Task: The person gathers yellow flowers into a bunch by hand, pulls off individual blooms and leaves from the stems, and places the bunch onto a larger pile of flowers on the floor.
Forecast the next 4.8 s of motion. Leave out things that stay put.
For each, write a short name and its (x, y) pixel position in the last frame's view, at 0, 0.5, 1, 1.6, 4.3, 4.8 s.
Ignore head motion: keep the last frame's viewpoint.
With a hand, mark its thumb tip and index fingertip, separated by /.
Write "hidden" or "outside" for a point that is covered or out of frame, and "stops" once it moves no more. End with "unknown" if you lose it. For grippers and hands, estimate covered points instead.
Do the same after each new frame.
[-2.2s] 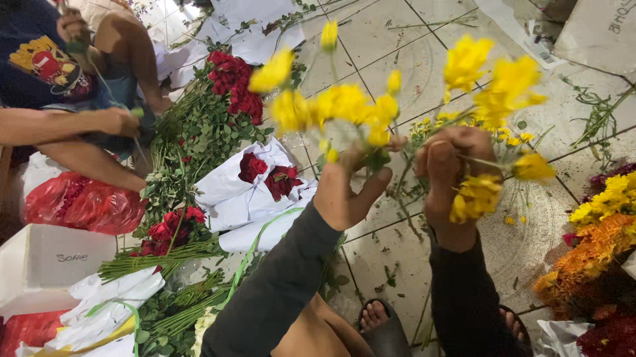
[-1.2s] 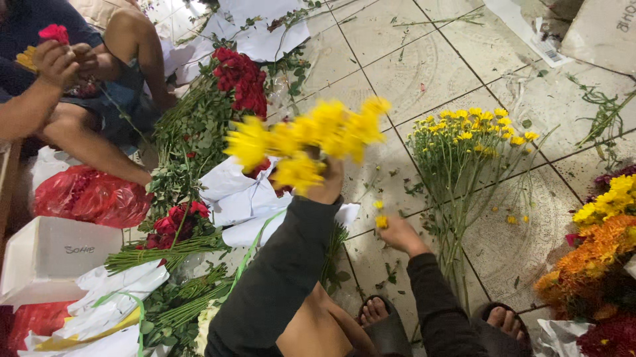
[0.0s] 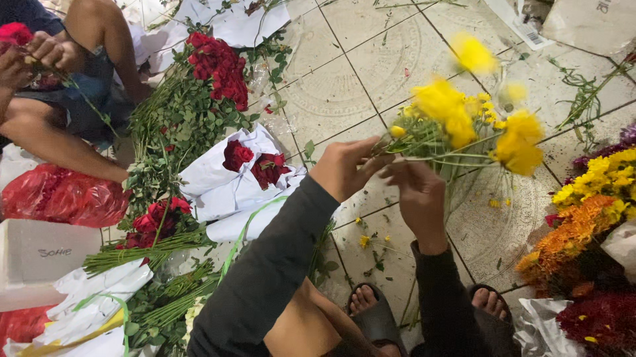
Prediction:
small bunch of yellow chrysanthemums: (452, 134) (472, 137) (547, 79) (445, 143) hidden hidden
left hand: (392, 159)/(389, 144) (398, 164)/(398, 136) (408, 166)/(418, 162) (402, 206)/(401, 189) outside (481, 210)/(486, 199)
right hand: (398, 168)/(391, 165) (384, 172)/(381, 166) (515, 105)/(493, 105) (435, 178)/(430, 182) unknown

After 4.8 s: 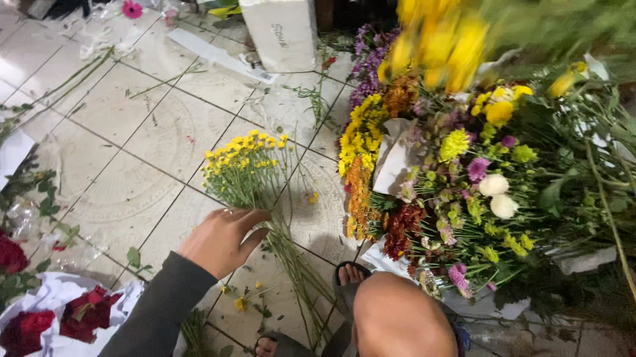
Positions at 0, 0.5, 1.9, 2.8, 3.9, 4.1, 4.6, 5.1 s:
large bunch of yellow chrysanthemums: hidden hidden (326, 175) (257, 212) stops
single-bloom yellow flower stem: hidden (301, 225) (110, 284) (248, 184) (155, 239) (238, 204) hidden hidden
left hand: (265, 231)/(267, 220) (292, 266)/(298, 256) (152, 284)/(168, 271) (244, 256)/(253, 246) (207, 259)/(222, 257) (262, 254)/(266, 251) (282, 262)/(281, 257) (285, 258)/(280, 255)

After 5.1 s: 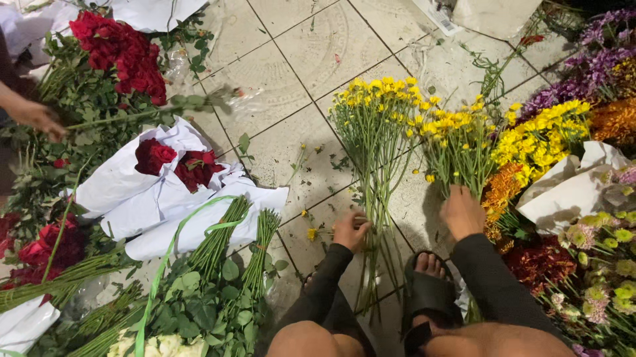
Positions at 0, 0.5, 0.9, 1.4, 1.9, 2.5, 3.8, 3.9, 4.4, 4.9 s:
yellow chrysanthemum stem: hidden (367, 141) (323, 174) (325, 177) (310, 178) (270, 166) hidden hidden hidden hidden
left hand: (369, 220)/(365, 214) (366, 192)/(370, 182) (352, 194)/(353, 201) (358, 202)/(360, 201) (336, 195)/(342, 203) (316, 193)/(330, 197) (378, 246)/(374, 238) (378, 246)/(373, 238) (376, 252)/(373, 249) (375, 255)/(369, 251)
right hand: (445, 203)/(450, 195) (400, 188)/(390, 180) (364, 205)/(362, 191) (354, 196)/(354, 193) (355, 216)/(348, 217) (353, 233)/(350, 240) (447, 198)/(463, 183) (453, 205)/(471, 189) (466, 201)/(480, 199) (484, 185)/(493, 186)

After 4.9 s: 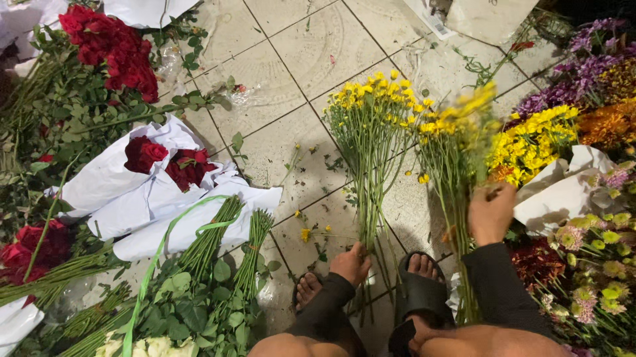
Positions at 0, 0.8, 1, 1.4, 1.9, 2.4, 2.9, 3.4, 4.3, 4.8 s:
yellow chrysanthemum stem: (482, 144) (517, 113) (449, 111) (327, 194) (303, 202) (312, 199) (357, 161) (307, 198) (365, 166) (361, 168)
left hand: (368, 259)/(362, 254) (367, 257)/(360, 254) (371, 250)/(365, 244) (362, 223)/(369, 217) (331, 214)/(336, 213) (335, 215)/(344, 224) (322, 219)/(336, 227) (329, 213)/(342, 217) (315, 203)/(319, 189) (369, 244)/(367, 243)
right hand: (477, 189)/(485, 190) (500, 173)/(497, 174) (465, 187)/(456, 182) (385, 217)/(376, 225) (417, 217)/(415, 225) (365, 238)/(363, 251) (386, 215)/(380, 225) (355, 251)/(356, 266) (369, 225)/(363, 231) (366, 226)/(363, 235)

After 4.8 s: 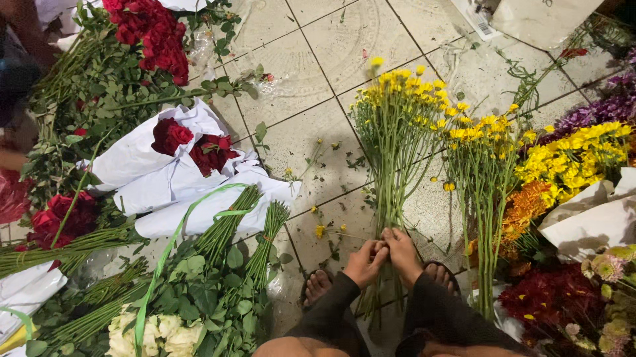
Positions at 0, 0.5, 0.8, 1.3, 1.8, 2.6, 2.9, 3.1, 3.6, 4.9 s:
yellow chrysanthemum stem: hidden hidden hidden (477, 142) (522, 132) (373, 177) (380, 180) (383, 185) (403, 193) (429, 195)
left hand: (386, 247)/(382, 246) (380, 257)/(370, 240) (383, 258)/(374, 246) (382, 258)/(376, 247) (380, 238)/(384, 231) (387, 250)/(390, 250) (383, 250)/(384, 253) (382, 253)/(384, 257) (397, 266)/(388, 277) (402, 279)/(393, 285)
right hand: (383, 228)/(379, 237) (416, 226)/(412, 228) (458, 229)/(471, 222) (475, 214)/(468, 217) (499, 172)/(484, 179) (380, 233)/(380, 231) (383, 235)/(382, 235) (389, 245)/(382, 239) (407, 214)/(403, 221) (446, 182)/(442, 180)

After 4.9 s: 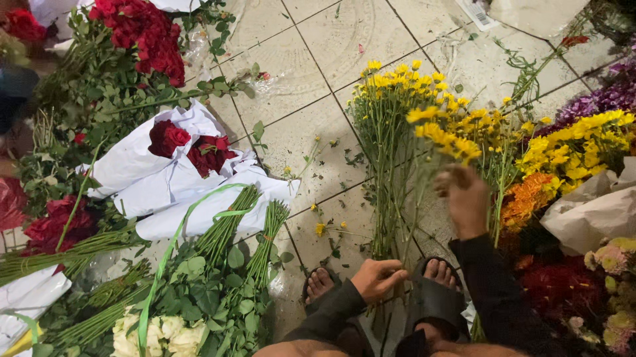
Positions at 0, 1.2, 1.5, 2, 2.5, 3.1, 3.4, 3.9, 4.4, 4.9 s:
large bunch of yellow chrysanthemums: (497, 174) (497, 174) (497, 174) (497, 174) (497, 174) (497, 174) (484, 168) (493, 184) stops
yellow chrysanthemum stem: (429, 188) (425, 188) (400, 181) (337, 187) (363, 152) hidden hidden hidden hidden hidden
few yellow chrysanthemum sprigs: hidden hidden hidden hidden hidden hidden hidden (518, 143) (581, 130) (358, 171)
left hand: (405, 273)/(396, 280) (398, 255)/(399, 249) (390, 182)/(393, 172) (334, 164)/(337, 164) (376, 206)/(358, 176) (380, 252)/(377, 221) (384, 251)/(378, 221) (381, 246)/(377, 223) (379, 242)/(373, 222) (337, 197)/(349, 211)
right hand: (446, 175)/(442, 173) (424, 172)/(424, 175) (403, 188)/(399, 187) (388, 276)/(389, 270) (368, 234)/(378, 239) (452, 204)/(460, 194) (479, 209)/(485, 202) (513, 204)/(522, 216) (559, 199)/(557, 205) (402, 222)/(395, 225)

